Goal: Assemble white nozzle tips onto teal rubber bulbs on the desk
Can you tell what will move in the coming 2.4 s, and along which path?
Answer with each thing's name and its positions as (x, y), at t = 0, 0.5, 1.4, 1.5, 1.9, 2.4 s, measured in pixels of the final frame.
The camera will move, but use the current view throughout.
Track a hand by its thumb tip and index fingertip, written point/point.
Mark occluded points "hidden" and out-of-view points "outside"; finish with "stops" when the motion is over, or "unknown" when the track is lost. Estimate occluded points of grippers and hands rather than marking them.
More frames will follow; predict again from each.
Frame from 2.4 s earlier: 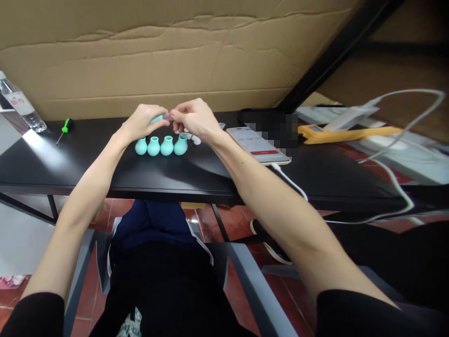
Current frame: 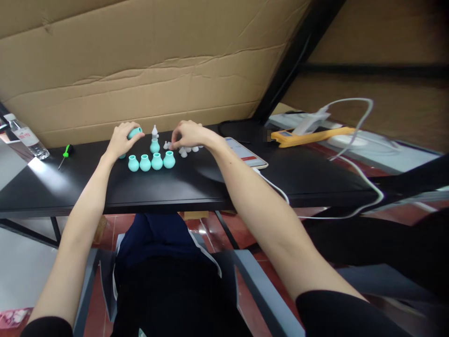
teal rubber bulb: (134, 133) (139, 131) (143, 135) stops
clear plastic connector: (169, 146) (153, 126) (154, 130) (154, 129) (154, 126) (148, 131)
left hand: (141, 134)/(140, 132) (149, 133)/(144, 130) (148, 138)/(147, 134) (148, 137)/(147, 133) (150, 133)/(149, 127) (145, 137)/(145, 130)
right hand: (170, 150)/(175, 146) (141, 132)/(149, 121) (139, 132)/(148, 128) (139, 132)/(148, 130) (140, 128)/(152, 138) (140, 132)/(155, 142)

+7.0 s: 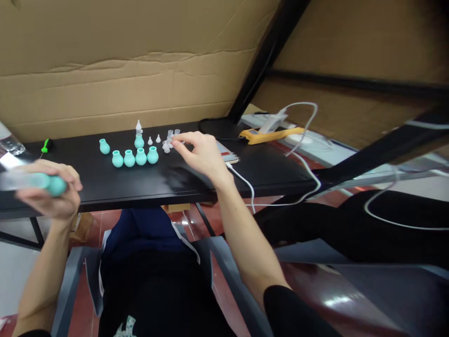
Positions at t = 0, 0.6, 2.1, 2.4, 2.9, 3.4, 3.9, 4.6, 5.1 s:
teal rubber bulb: hidden (99, 179) (128, 183) (129, 183) (130, 183) (127, 186) (119, 174) (97, 169) (97, 169)
clear plastic connector: hidden (111, 172) (135, 181) (136, 182) (136, 182) (135, 184) (127, 170) (93, 161) (93, 160)
white nozzle tip: (166, 149) (167, 149) (143, 182) (142, 183) (142, 182) (141, 183) (135, 169) (91, 154) (90, 153)
right hand: (172, 145)/(168, 150) (171, 153)/(164, 152) (140, 184)/(144, 186) (143, 183)/(139, 186) (140, 184)/(140, 184) (144, 184)/(142, 192) (149, 181)/(143, 172) (183, 157)/(180, 159) (189, 140)/(184, 138)

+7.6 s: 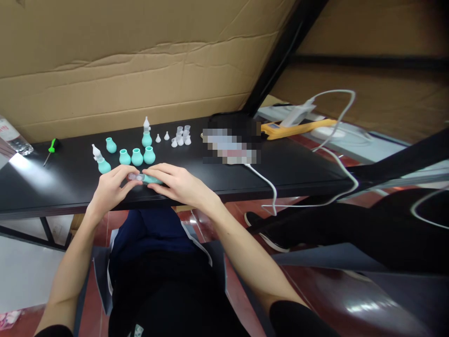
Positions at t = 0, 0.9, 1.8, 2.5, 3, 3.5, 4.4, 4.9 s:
teal rubber bulb: (152, 179) (152, 180) (155, 176) (160, 184) stops
clear plastic connector: (137, 177) (133, 177) (142, 176) (152, 185) hidden hidden (143, 188) (141, 184)
left hand: (140, 179)/(137, 176) (137, 174)/(137, 175) (142, 181)/(143, 172) (151, 190)/(157, 181) (141, 187)/(159, 177) (155, 189)/(151, 189) (136, 185)/(152, 181) (141, 182)/(146, 178)
right hand: (148, 184)/(138, 176) (145, 191)/(140, 179) (149, 182)/(143, 173) (153, 164)/(151, 185) (148, 161)/(155, 192) (149, 175)/(164, 193) (145, 188)/(141, 190) (141, 191)/(138, 180)

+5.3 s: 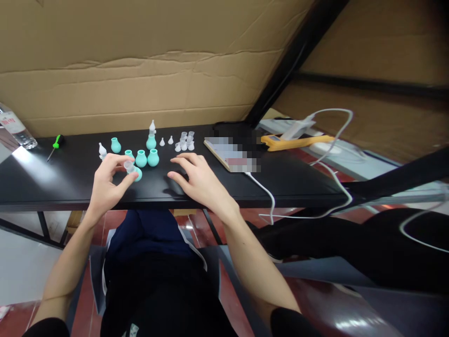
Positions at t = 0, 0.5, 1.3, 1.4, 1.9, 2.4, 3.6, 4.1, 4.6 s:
teal rubber bulb: (135, 174) (138, 178) (138, 175) (143, 179) (143, 183) (136, 186) (130, 181) (120, 173) (138, 181)
clear plastic connector: (130, 167) (139, 168) (145, 169) (152, 175) (156, 179) (147, 182) (145, 176) (128, 166) (135, 173)
white nozzle tip: (184, 147) (184, 147) (182, 146) (176, 155) (164, 180) (154, 182) (154, 174) (136, 160) (133, 166)
left hand: (136, 174)/(134, 164) (140, 177)/(143, 159) (143, 180)/(148, 166) (146, 183)/(154, 170) (147, 186)/(157, 172) (149, 187)/(152, 177) (143, 181)/(145, 172) (132, 172)/(136, 169) (143, 180)/(141, 173)
right hand: (167, 172)/(164, 164) (185, 155)/(181, 150) (188, 148)/(181, 152) (182, 156)/(180, 159) (164, 179)/(162, 179) (152, 183)/(152, 182) unknown

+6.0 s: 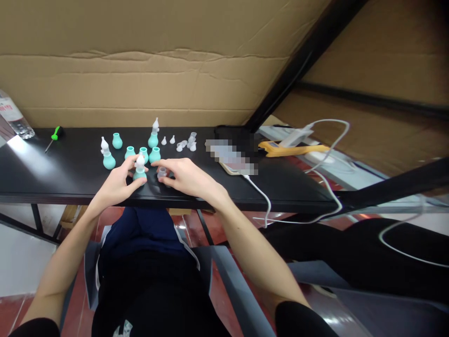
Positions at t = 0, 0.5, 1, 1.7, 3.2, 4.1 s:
teal rubber bulb: (155, 156) (154, 156) (164, 147) (158, 182) (145, 187) (143, 190)
clear plastic connector: (162, 172) (162, 173) (162, 173) hidden (157, 185) (158, 192)
left hand: (145, 179)/(146, 160) (143, 176)/(142, 160) (140, 173)/(138, 154) (155, 187)/(162, 170) (147, 188)/(151, 182) (149, 192)/(153, 189)
right hand: (161, 178)/(149, 170) (156, 154)/(151, 151) (163, 149)/(164, 149) (162, 173)/(163, 175) (151, 189)/(146, 184) (182, 144)/(176, 143)

